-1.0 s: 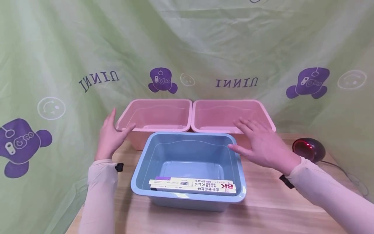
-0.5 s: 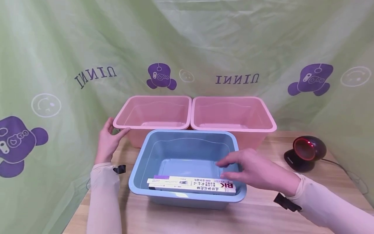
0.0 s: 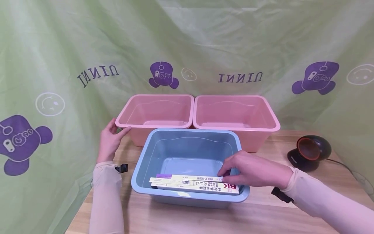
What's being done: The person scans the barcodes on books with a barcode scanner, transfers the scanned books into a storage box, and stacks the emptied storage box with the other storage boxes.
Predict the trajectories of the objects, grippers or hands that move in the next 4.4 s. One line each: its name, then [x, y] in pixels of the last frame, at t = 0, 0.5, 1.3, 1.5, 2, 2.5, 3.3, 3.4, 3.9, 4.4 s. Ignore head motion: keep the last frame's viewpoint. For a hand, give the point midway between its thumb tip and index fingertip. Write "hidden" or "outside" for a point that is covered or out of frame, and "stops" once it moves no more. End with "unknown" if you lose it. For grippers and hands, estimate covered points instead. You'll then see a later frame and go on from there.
purple book: [193, 177] [193, 176] [193, 175] [193, 172] [198, 148] [240, 142] [300, 164] [303, 169] [300, 185] [299, 179]
right hand: [220, 182] [223, 182] [221, 175] [218, 168] [233, 146] [276, 145] [339, 177] [336, 182] [331, 189] [330, 186]

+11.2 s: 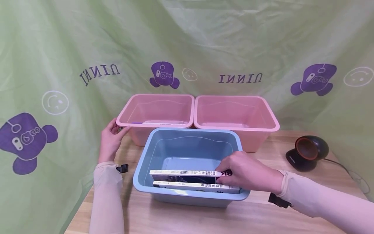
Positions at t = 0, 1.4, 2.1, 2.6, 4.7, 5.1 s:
book with red BK logo: [193, 176] [232, 141] [295, 151] [307, 169] [267, 121] [199, 104]
right hand: [223, 183] [277, 144] [337, 163] [347, 180] [298, 114] [226, 96]

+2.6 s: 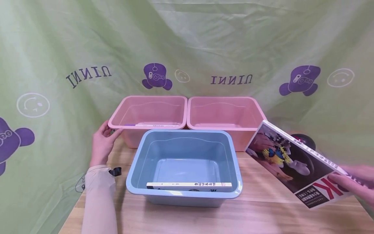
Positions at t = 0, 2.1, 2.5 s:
book with red BK logo: [296, 166] [257, 120] [191, 105]
right hand: [333, 175] [286, 112] [218, 96]

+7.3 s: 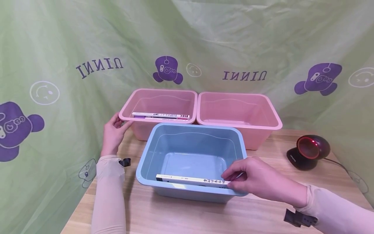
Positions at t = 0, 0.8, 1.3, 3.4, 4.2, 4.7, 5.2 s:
white illustrated book: [198, 181] [197, 179] [200, 172] [310, 179] [313, 178] [315, 178] [294, 139]
right hand: [225, 185] [218, 185] [224, 171] [346, 187] unknown

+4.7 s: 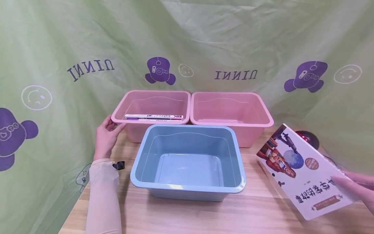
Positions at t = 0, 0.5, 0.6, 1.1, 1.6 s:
white illustrated book: [306, 172] [284, 136] [279, 127] [219, 97] [168, 88]

